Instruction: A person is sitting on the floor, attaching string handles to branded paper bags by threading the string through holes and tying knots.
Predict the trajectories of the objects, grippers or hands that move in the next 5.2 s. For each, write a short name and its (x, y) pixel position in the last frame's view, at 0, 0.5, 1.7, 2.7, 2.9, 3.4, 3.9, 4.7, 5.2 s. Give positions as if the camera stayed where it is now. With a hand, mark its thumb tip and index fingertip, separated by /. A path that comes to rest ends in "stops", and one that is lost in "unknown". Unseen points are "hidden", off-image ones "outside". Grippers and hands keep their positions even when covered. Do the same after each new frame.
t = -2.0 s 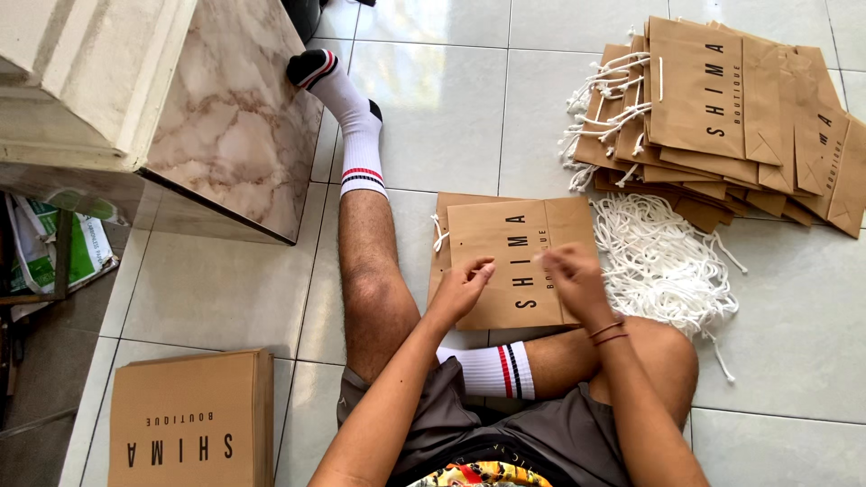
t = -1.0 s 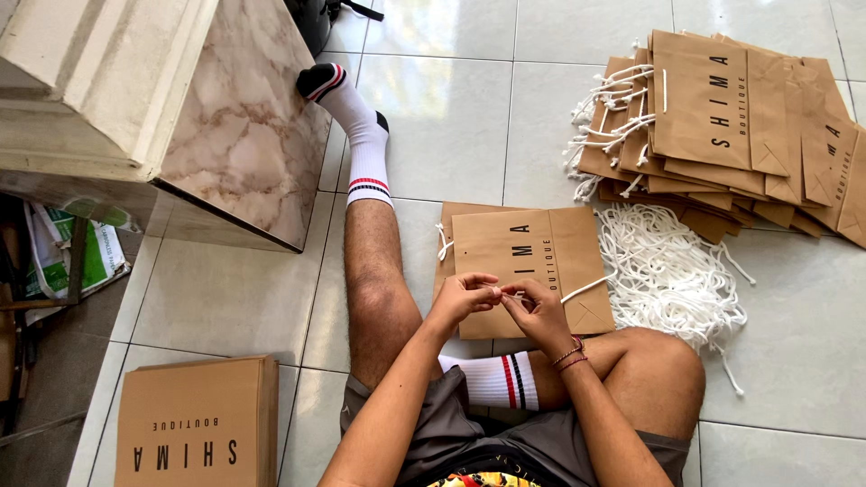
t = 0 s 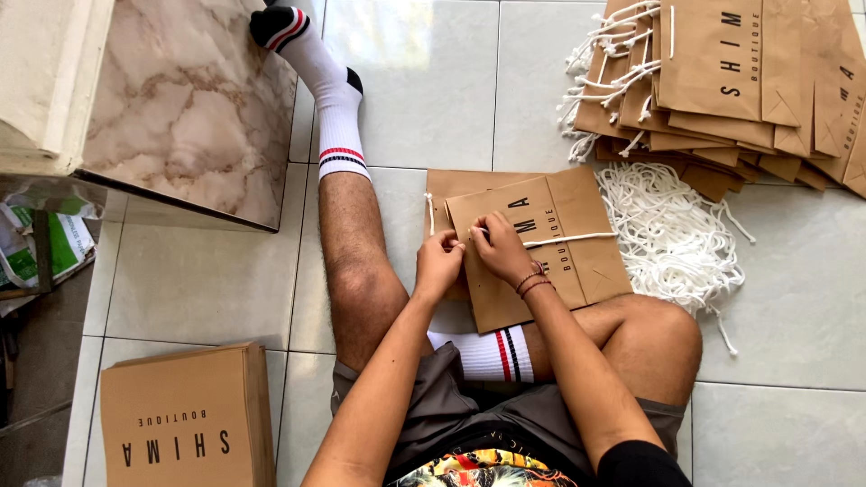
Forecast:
white string handle: (544, 242) (545, 242) (544, 259) (541, 261) (473, 240) (481, 257) (488, 247) stops
left hand: (461, 246)/(456, 233) (466, 245)/(460, 234) (469, 257)/(459, 258) (467, 257)/(467, 254) (449, 234)/(467, 248) (476, 254)/(483, 251) (493, 256)/(489, 252) (488, 252)/(487, 246) (479, 250)/(479, 243)
right hand: (472, 229)/(475, 229) (472, 237)/(476, 236) (481, 253)/(471, 242) (481, 249)/(474, 237) (487, 248)/(480, 239) (487, 258)/(487, 244) (486, 259)/(483, 246) (496, 245)/(495, 244) (481, 256)/(487, 229)

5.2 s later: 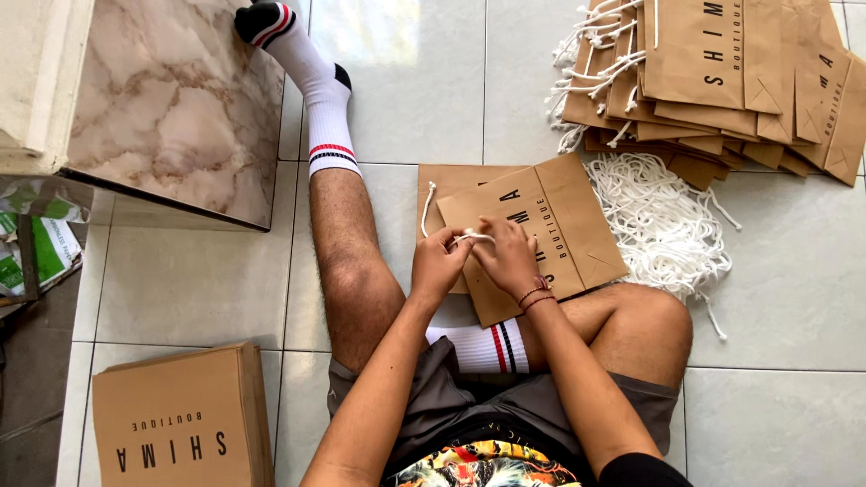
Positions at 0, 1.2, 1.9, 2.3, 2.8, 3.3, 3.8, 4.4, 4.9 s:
white string handle: (475, 235) (495, 250) (495, 252) (502, 254) (503, 254) (505, 249) (480, 248) stops
left hand: (471, 243)/(470, 236) (490, 276)/(489, 266) (481, 274)/(470, 263) (466, 275)/(462, 268) (471, 276)/(472, 270) (475, 275)/(464, 272) (442, 223)/(443, 219) (482, 263)/(484, 257) (484, 260)/(486, 263)
right hand: (473, 249)/(478, 222) (499, 274)/(501, 263) (486, 278)/(486, 272) (478, 272)/(481, 271) (483, 276)/(474, 271) (492, 272)/(481, 253) (481, 284)/(474, 264) (486, 265)/(484, 252) (488, 260)/(489, 258)

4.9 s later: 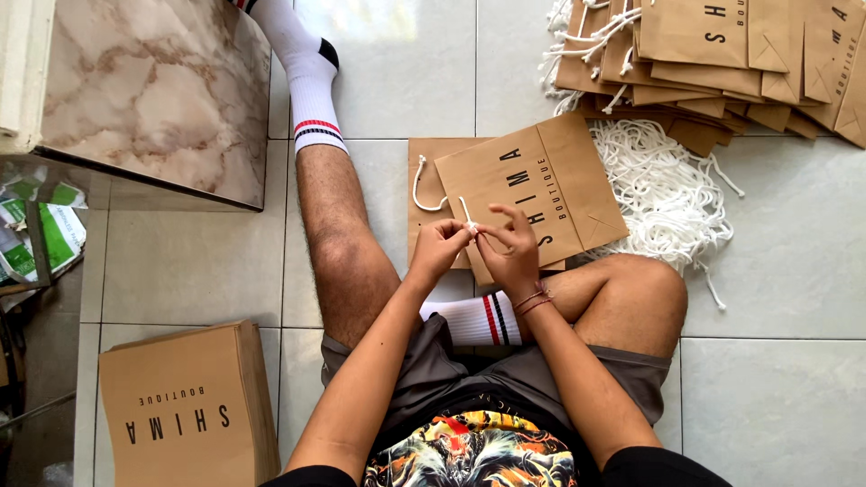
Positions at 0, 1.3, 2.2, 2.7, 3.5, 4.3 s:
brown SHIMA paper bag: (530, 196) (528, 195) (522, 206) (531, 197) (510, 194) (701, 76)
white string handle: (468, 219) (470, 222) (457, 248) (449, 202) (449, 208) (593, 69)
left hand: (472, 231)/(474, 234) (477, 237)/(473, 236) (455, 218)/(450, 208) (436, 197)/(414, 199) (443, 225)/(447, 217) (456, 215)/(454, 211)
right hand: (474, 231)/(475, 228) (482, 229)/(480, 230) (486, 260)/(469, 246) (497, 248)/(484, 244) (484, 269)/(483, 287) (723, 138)/(757, 109)

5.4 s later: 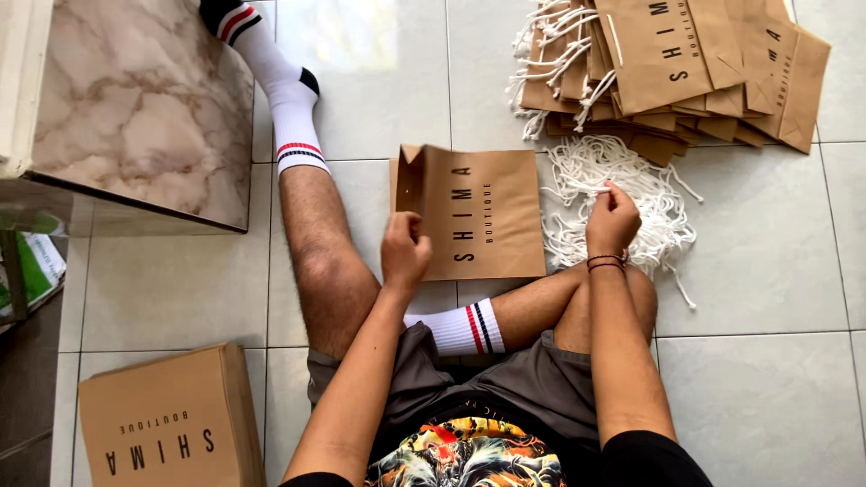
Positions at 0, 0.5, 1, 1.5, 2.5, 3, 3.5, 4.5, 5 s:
brown SHIMA paper bag: (471, 214) (490, 206) (501, 223) (499, 218) (499, 216) (498, 215) (498, 221) (492, 213) (493, 213)
white string handle: (605, 187) (606, 179) (542, 216) (524, 227) (514, 232) (509, 232) (506, 237) (437, 222) (442, 213)
left hand: (418, 239)/(419, 221) (417, 228)/(416, 213) (441, 254)/(435, 245) (457, 242)/(455, 232) (428, 226)/(422, 213) (419, 212)/(420, 206) (431, 225)/(432, 223) (431, 224)/(441, 222) (442, 219)/(443, 219)
right hand: (606, 195)/(606, 186) (606, 189)/(605, 176) (484, 221)/(479, 215) (464, 244)/(463, 235) (439, 215)/(441, 214) (433, 227)/(433, 218) (441, 229)/(433, 222) (446, 218)/(438, 204) (443, 222)/(436, 210)

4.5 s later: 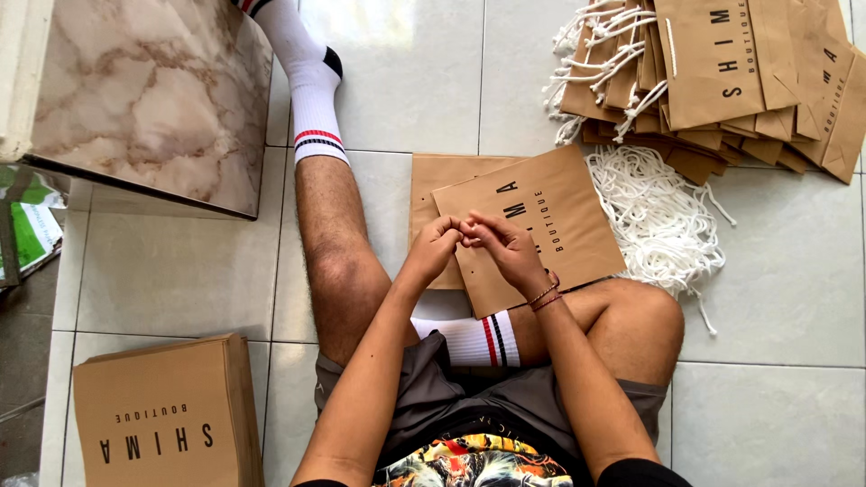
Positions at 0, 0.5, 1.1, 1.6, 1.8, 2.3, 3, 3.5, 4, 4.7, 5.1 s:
white string handle: (467, 233) (474, 225) (472, 227) (476, 230) (474, 228) (548, 209) (501, 230) (508, 235) stops
left hand: (460, 234)/(470, 232) (473, 231)/(474, 231) (473, 236)/(473, 231) (476, 238)/(475, 235) (472, 236)/(470, 231) (446, 246)/(439, 233) (483, 256)/(482, 249) (475, 264)/(462, 247) (458, 265)/(457, 262) (470, 266)/(469, 262) (468, 269)/(458, 271)
right hand: (477, 230)/(470, 214) (474, 234)/(469, 221) (477, 233)/(477, 228) (483, 229)/(480, 232) (483, 224)/(477, 229) (652, 200)/(658, 197) (498, 258)/(497, 253) (478, 269)/(478, 263) (472, 268)/(474, 266) (476, 273)/(470, 267) (482, 271)/(474, 258)

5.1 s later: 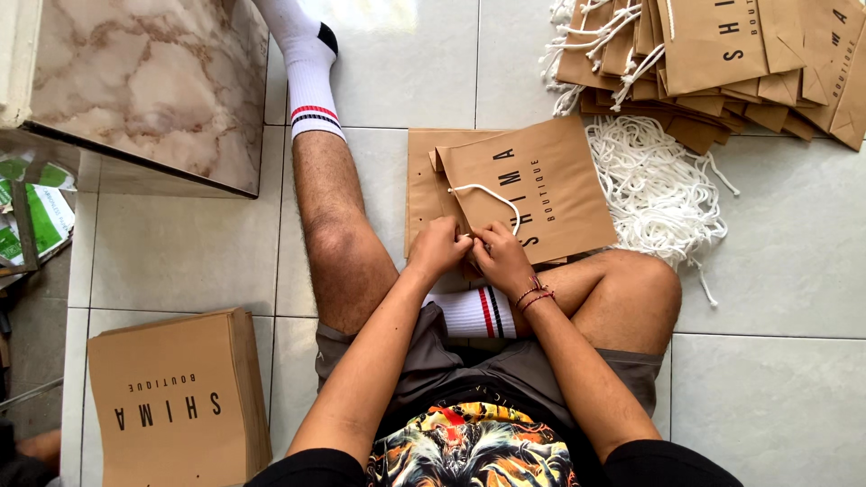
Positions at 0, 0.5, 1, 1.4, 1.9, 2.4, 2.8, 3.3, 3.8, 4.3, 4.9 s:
brown SHIMA paper bag: (525, 196) (533, 188) (538, 183) (538, 182) (541, 181) (542, 182) (537, 180) (535, 182) (519, 181) (492, 210) (521, 205)
white string handle: (506, 202) (494, 197) (467, 224) (471, 221) (471, 217) (476, 215) (472, 215) (470, 210) (436, 192) (401, 175) (413, 173)
white string handle: hidden hidden hidden hidden hidden hidden hidden hidden hidden (620, 182) (545, 201)
left hand: (461, 239)/(453, 242) (447, 205)/(453, 204) (465, 230)/(471, 223) (462, 221)/(461, 219) (467, 224)/(470, 223) (480, 226)/(478, 219) (473, 232)/(471, 229) (462, 240)/(438, 200) (423, 193)/(417, 177) (429, 200)/(416, 184) (450, 200)/(439, 181)
right hand: (476, 241)/(468, 229) (477, 240)/(469, 224) (470, 237)/(471, 218) (476, 237)/(468, 227) (474, 224)/(472, 226) (482, 219)/(480, 215) (473, 224)/(473, 219) (552, 186)/(585, 158) (613, 174)/(606, 160) (617, 185)/(623, 181) (499, 219)/(498, 211)

